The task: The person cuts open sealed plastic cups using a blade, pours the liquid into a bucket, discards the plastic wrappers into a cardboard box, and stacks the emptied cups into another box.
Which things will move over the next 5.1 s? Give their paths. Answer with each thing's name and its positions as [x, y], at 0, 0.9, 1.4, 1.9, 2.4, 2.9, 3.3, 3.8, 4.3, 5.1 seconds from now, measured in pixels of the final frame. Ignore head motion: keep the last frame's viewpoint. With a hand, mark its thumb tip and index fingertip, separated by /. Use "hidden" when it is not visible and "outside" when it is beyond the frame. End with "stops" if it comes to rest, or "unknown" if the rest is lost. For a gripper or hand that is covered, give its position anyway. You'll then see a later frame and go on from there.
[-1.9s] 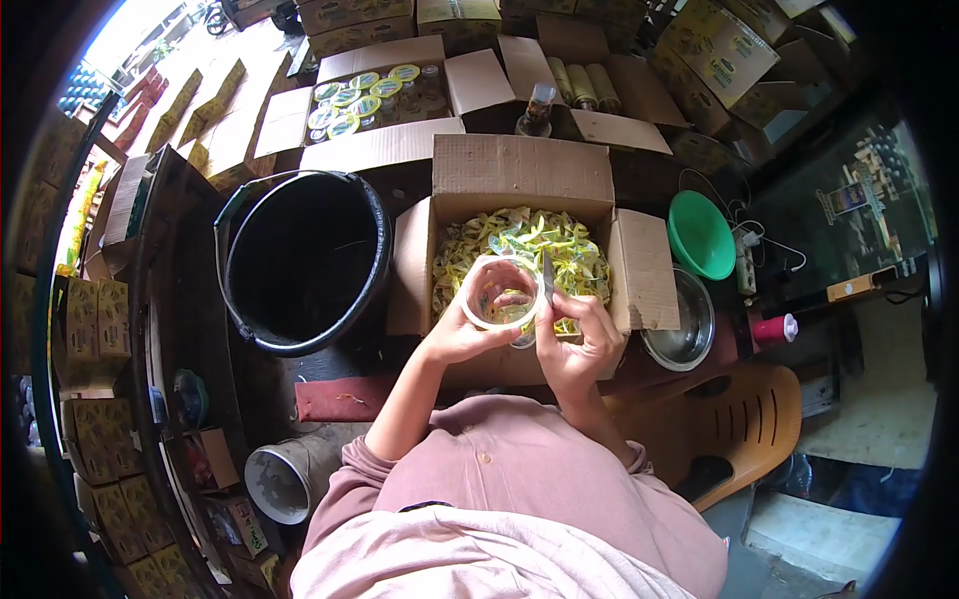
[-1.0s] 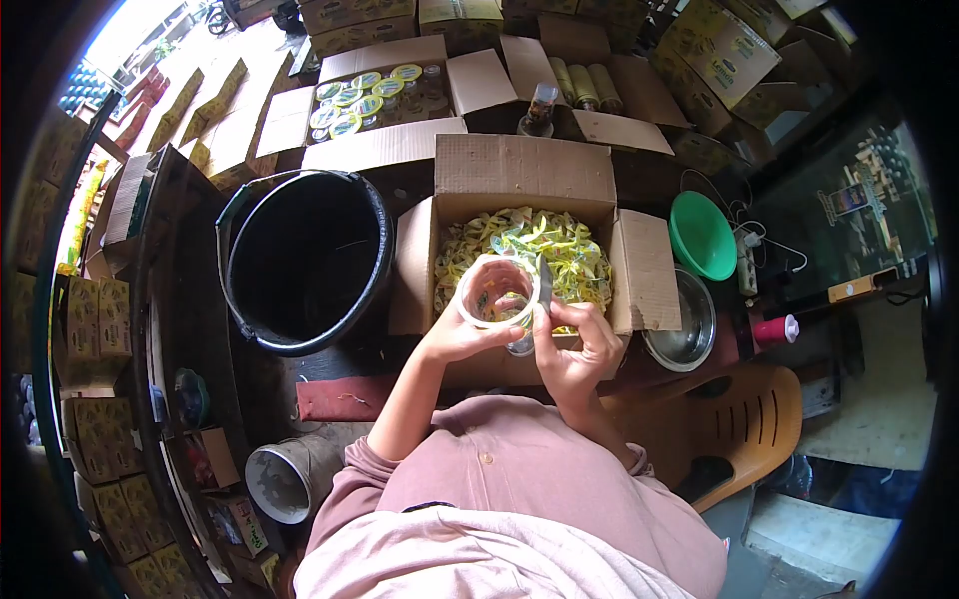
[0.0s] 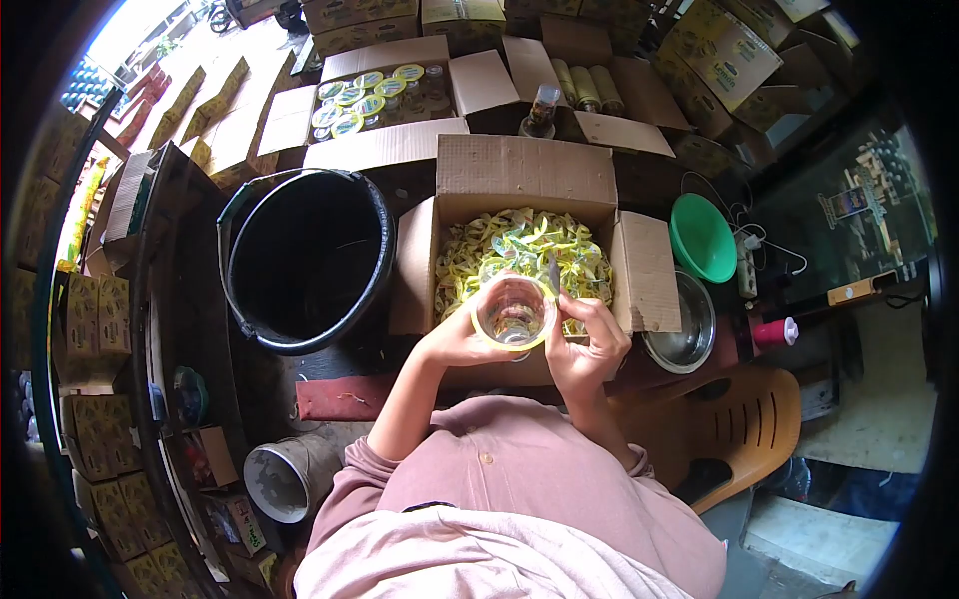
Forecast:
clear plastic cup: [514, 314] [496, 280] [508, 284] [507, 285] [505, 279] [501, 292] [508, 301] [493, 291] [455, 264] [347, 252]
metal cutter blade: [554, 279] [646, 272] [639, 316] [641, 284] [634, 274] stops
left hand: [524, 359]/[530, 283] [512, 311]/[499, 247] [519, 318]/[507, 254] [518, 319]/[506, 254] [513, 313]/[498, 248] [515, 318]/[496, 259] [522, 333]/[516, 282] [513, 321]/[505, 273] [482, 282]/[462, 237] [329, 365]/[355, 315]
right hand: [557, 301]/[561, 293] [632, 291]/[651, 278] [631, 321]/[649, 307] [638, 287]/[653, 274] [607, 254]/[614, 240] [540, 287]/[546, 276] [545, 265]/[552, 259] [549, 282]/[548, 273] [549, 280]/[553, 246] [373, 264]/[360, 225]

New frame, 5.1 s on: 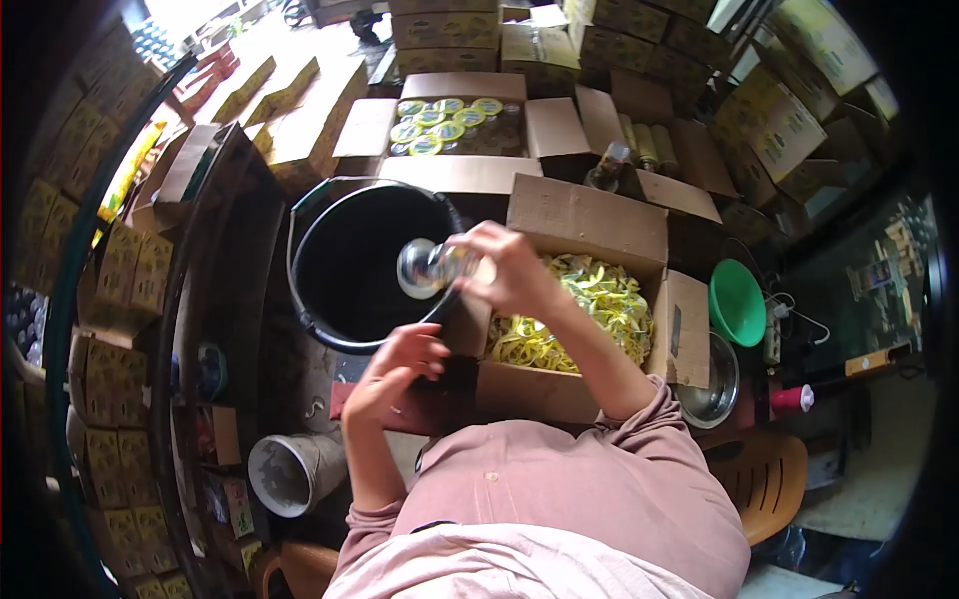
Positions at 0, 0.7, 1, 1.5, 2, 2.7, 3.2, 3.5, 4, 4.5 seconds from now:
clear plastic cup: [437, 267] [607, 137] [628, 137] [612, 161] stops
plastic cup with yellow lemon lid: hidden hidden hidden hidden hidden [502, 157] [513, 123] [500, 313] [374, 305] [356, 272]
left hand: [409, 367]/[435, 326] [366, 298]/[350, 284] [367, 295]/[354, 283] [366, 294]/[357, 288] [366, 298]/[357, 293] [372, 291]/[353, 277] [385, 294]/[359, 273] [527, 346]/[504, 293] [382, 311]/[367, 277] [376, 270]/[344, 252]
right hand: [460, 283]/[454, 244] [625, 165]/[640, 152] [635, 135]/[646, 125] [593, 180]/[616, 162] [639, 135]/[650, 130] [522, 165]/[516, 156] [519, 143]/[492, 98] [504, 336]/[482, 250] [689, 362]/[689, 363] [675, 335]/[680, 341]

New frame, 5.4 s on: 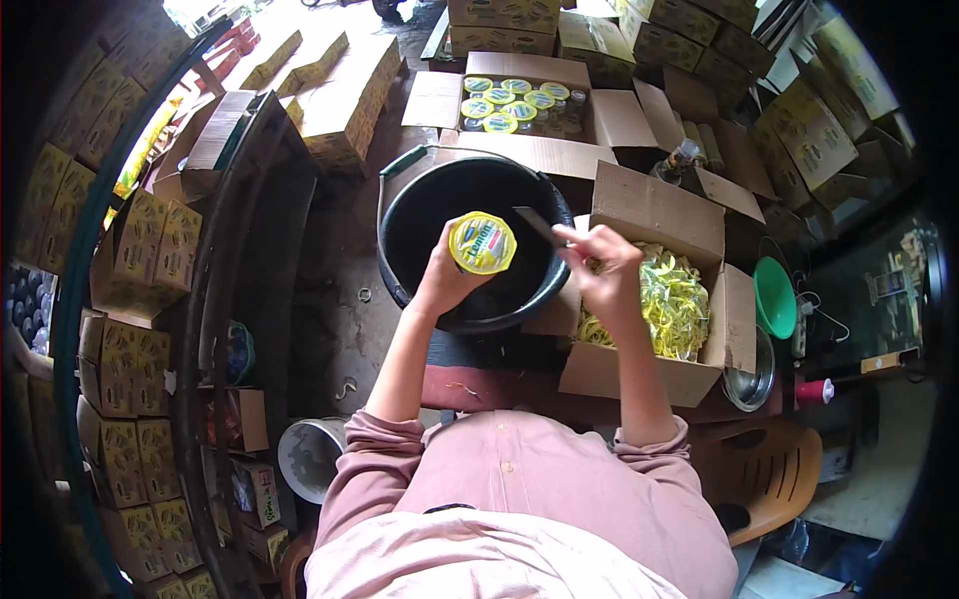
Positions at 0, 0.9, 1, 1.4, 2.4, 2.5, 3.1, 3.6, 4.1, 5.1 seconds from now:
metal cutter blade: [539, 226] [477, 237] [478, 238] [479, 242] [535, 225] [532, 217] [479, 227] [475, 236] [484, 246] [552, 273]
plastic cup with yellow lemon lid: [481, 246] [480, 249] [480, 248] [481, 248] [468, 237] [471, 236] [470, 237] [471, 238] [479, 242] [458, 266]
left hand: [500, 269]/[479, 221] [502, 272]/[481, 223] [502, 273]/[481, 222] [502, 274]/[482, 221] [486, 262]/[458, 216] [490, 259]/[456, 217] [490, 251]/[445, 219] [489, 253]/[444, 217] [487, 262]/[455, 221] [472, 278]/[489, 243]
right hand: [567, 252]/[560, 229] [513, 264]/[494, 246] [512, 264]/[494, 246] [511, 267]/[494, 250] [568, 253]/[552, 228] [558, 244]/[546, 219] [496, 250]/[487, 230] [493, 259]/[485, 243] [504, 267]/[495, 255] [565, 296]/[566, 277]

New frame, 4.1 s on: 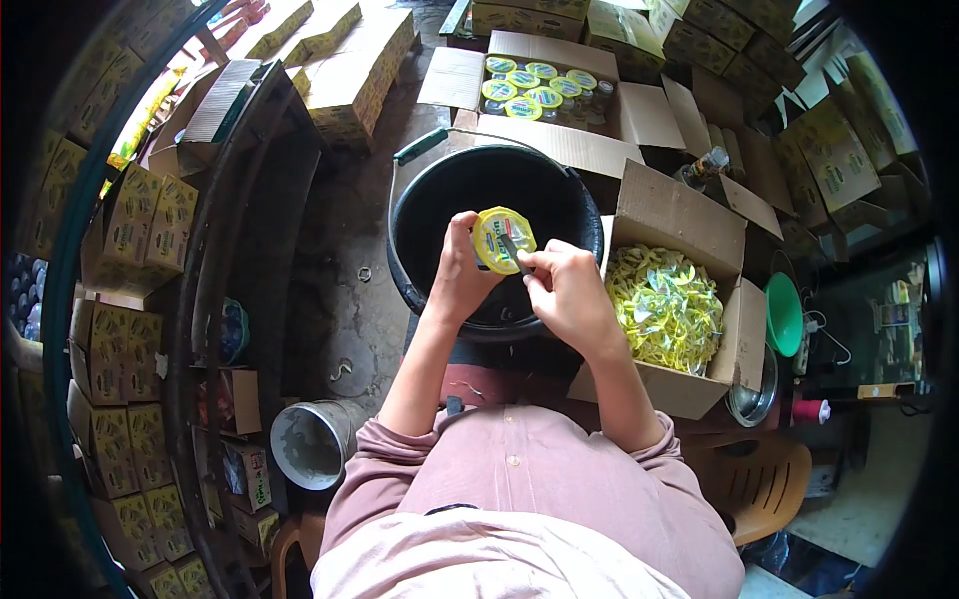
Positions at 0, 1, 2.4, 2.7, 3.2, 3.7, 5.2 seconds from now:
metal cutter blade: [512, 252] [580, 284] [675, 304] [622, 302] [624, 305] [636, 306] [648, 294]
plastic cup with yellow lemon lid: [502, 243] [476, 266] [463, 205] [470, 238] [468, 233] [454, 195] [488, 228]
left hand: [509, 264]/[478, 218] [489, 279]/[512, 243] [476, 222]/[500, 202] [477, 252]/[499, 233] [476, 247]/[497, 229] [469, 215]/[487, 183] [508, 251]/[496, 207]
right hand: [532, 277]/[522, 262] [590, 309]/[593, 289] [670, 333]/[679, 308] [626, 318]/[626, 300] [629, 318]/[629, 297] [638, 323]/[640, 301] [648, 311]/[652, 292]

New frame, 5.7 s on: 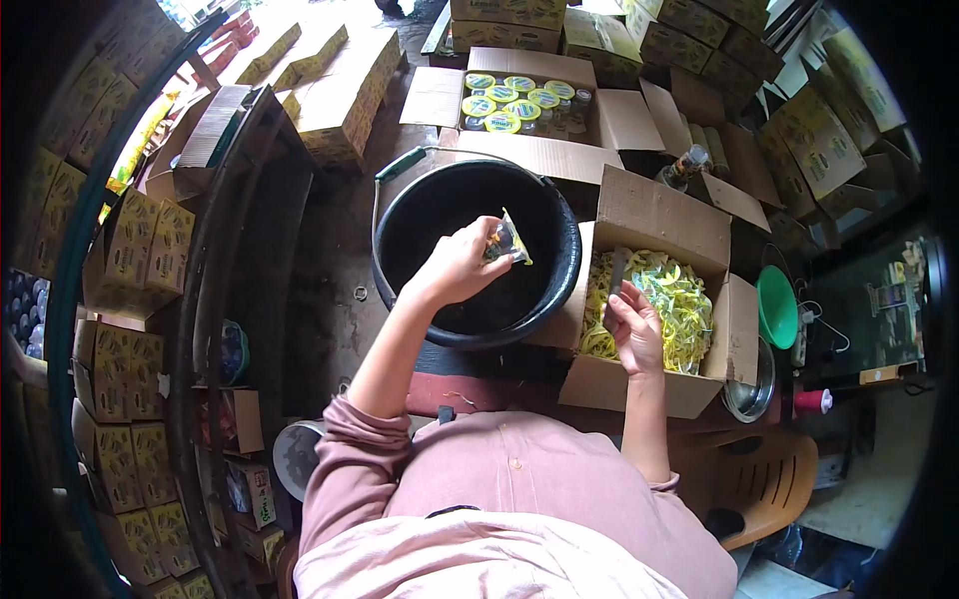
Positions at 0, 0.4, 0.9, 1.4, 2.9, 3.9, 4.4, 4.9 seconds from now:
metal cutter blade: [616, 285] [551, 251] [541, 264] [543, 269] [551, 256] [544, 242] [537, 256] [544, 259]
plastic cup with yellow lemon lid: [489, 244] [508, 253] [508, 269] [513, 272] [509, 276] [515, 263] [515, 283] [511, 311]
left hand: [509, 260]/[495, 234] [520, 279]/[502, 225] [521, 304]/[505, 240] [518, 303]/[506, 241] [521, 310]/[518, 257] [528, 299]/[507, 238] [532, 315]/[537, 279] [508, 343]/[547, 311]
right hand: [613, 301]/[618, 282] [592, 265]/[582, 252] [583, 281]/[571, 269] [573, 291]/[563, 273] [563, 266]/[557, 223] [562, 251]/[550, 205] [561, 267]/[547, 225] [553, 281]/[538, 261]

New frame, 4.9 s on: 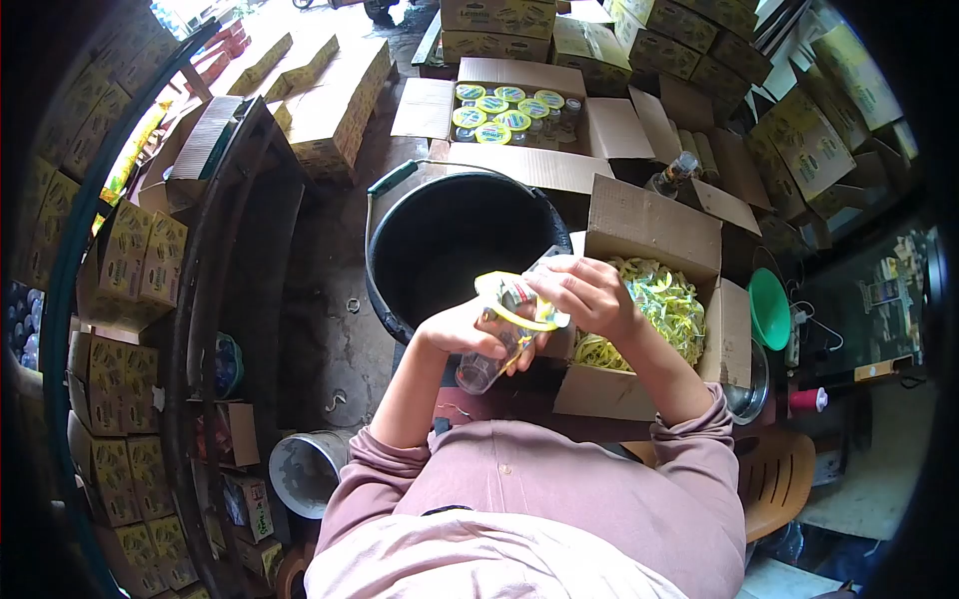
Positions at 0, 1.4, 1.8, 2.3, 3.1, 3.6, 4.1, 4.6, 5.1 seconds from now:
metal cutter blade: [536, 273] [566, 290] [640, 324] [721, 365] [760, 346] [756, 347] [759, 339] [754, 338] [750, 330]
plastic cup with yellow lemon lid: [505, 325] [524, 332] [602, 377] [699, 388] [734, 353] stops
left hand: [503, 356]/[541, 324] [536, 370]/[552, 345] [598, 402]/[619, 395] [683, 402]/[722, 393] [741, 378]/[739, 335] [735, 377]/[743, 320] [734, 372]/[743, 323] [730, 373]/[734, 322] [738, 380]/[740, 332]
right hand: [547, 294]/[531, 274] [570, 315]/[565, 304] [639, 347]/[641, 341] [728, 362]/[735, 356] [756, 344]/[767, 319] [767, 347]/[771, 342] [759, 334]/[778, 318] [757, 332]/[776, 312] [754, 331]/[761, 321]

